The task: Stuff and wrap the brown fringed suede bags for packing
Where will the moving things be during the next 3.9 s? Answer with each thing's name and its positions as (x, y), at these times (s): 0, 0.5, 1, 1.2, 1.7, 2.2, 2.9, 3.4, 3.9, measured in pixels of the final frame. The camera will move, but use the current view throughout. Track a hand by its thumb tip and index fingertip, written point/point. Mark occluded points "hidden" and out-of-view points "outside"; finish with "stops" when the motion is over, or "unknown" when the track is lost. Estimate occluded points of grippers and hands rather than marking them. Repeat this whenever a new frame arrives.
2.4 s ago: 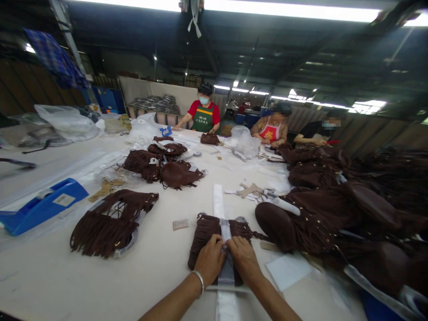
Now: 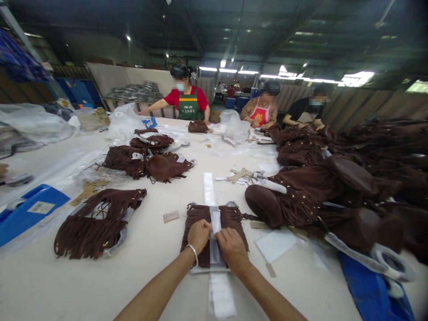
left hand: (212, 224)/(210, 232) (212, 223)/(210, 230) (207, 229)/(210, 230) (208, 228)/(210, 231) (213, 224)/(210, 228) (213, 230)/(209, 236) (214, 233)/(207, 238) (214, 235)/(208, 238) (212, 236)/(210, 238)
right hand: (218, 237)/(218, 241) (216, 241)/(216, 242) (216, 240)/(214, 242) (215, 241)/(213, 242) (215, 250)/(214, 250) (215, 252)/(214, 250) (216, 252)/(213, 244) stops

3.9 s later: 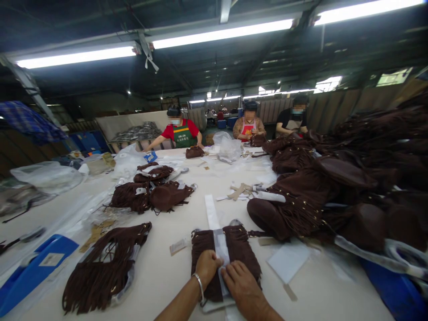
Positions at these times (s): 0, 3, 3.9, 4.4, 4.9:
right hand: (227, 281)/(221, 271) outside outside outside (223, 268)/(224, 270)

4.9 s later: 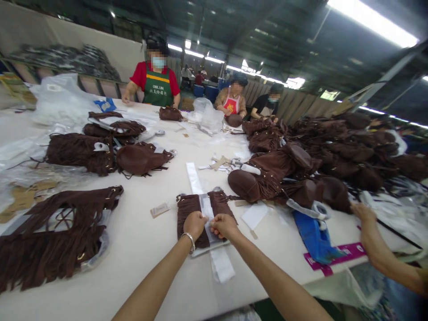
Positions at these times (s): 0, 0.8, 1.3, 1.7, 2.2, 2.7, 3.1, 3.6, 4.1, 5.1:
left hand: (208, 215)/(203, 222) (208, 218)/(203, 221) (208, 217)/(203, 221) (209, 216)/(203, 223) (207, 217)/(204, 223) (207, 216)/(204, 222) (207, 208)/(205, 198) (214, 212)/(207, 196) (216, 212)/(210, 196) (206, 233)/(208, 216)

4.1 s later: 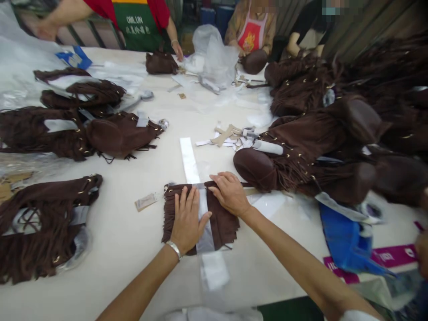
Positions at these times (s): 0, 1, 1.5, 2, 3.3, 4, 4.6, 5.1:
brown fringed suede bag with plastic band: (201, 217) (202, 221) (201, 217) (200, 214) (191, 220) (197, 220) (199, 223) (182, 231)
left hand: (208, 214)/(200, 193) (194, 238)/(195, 222) unknown
right hand: (211, 191)/(209, 180) (242, 238)/(236, 226) unknown

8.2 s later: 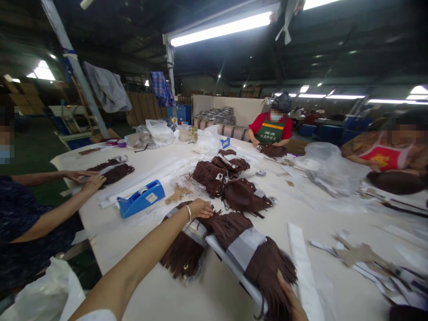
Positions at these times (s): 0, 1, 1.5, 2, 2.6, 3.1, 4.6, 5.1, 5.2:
brown fringed suede bag with plastic band: (246, 252) (187, 226) (187, 225) (187, 227) (189, 225) (187, 225) hidden (198, 221) (198, 221)
brown fringed suede bag with oval base: (411, 314) (411, 314) (411, 314) (411, 314) (411, 314) (411, 314) (411, 314) outside outside
left hand: (214, 202)/(214, 207) (173, 211)/(177, 212) (173, 198)/(176, 205) (177, 204)/(177, 214) (173, 199)/(176, 205) unknown
right hand: (282, 277)/(270, 268) (207, 250)/(202, 250) (213, 221)/(208, 233) (213, 216)/(204, 225) (217, 212)/(211, 224) (217, 216)/(208, 226) unknown

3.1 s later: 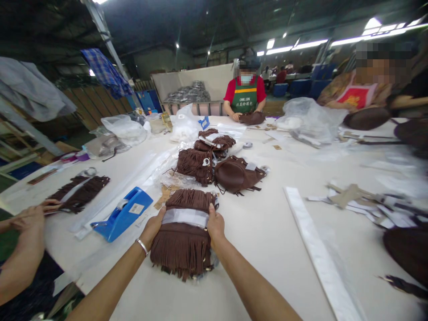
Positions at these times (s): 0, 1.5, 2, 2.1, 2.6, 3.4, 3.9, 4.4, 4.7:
brown fringed suede bag with plastic band: (185, 226) hidden (194, 221) stops
brown fringed suede bag with oval base: (409, 252) (409, 252) outside outside outside outside outside outside outside

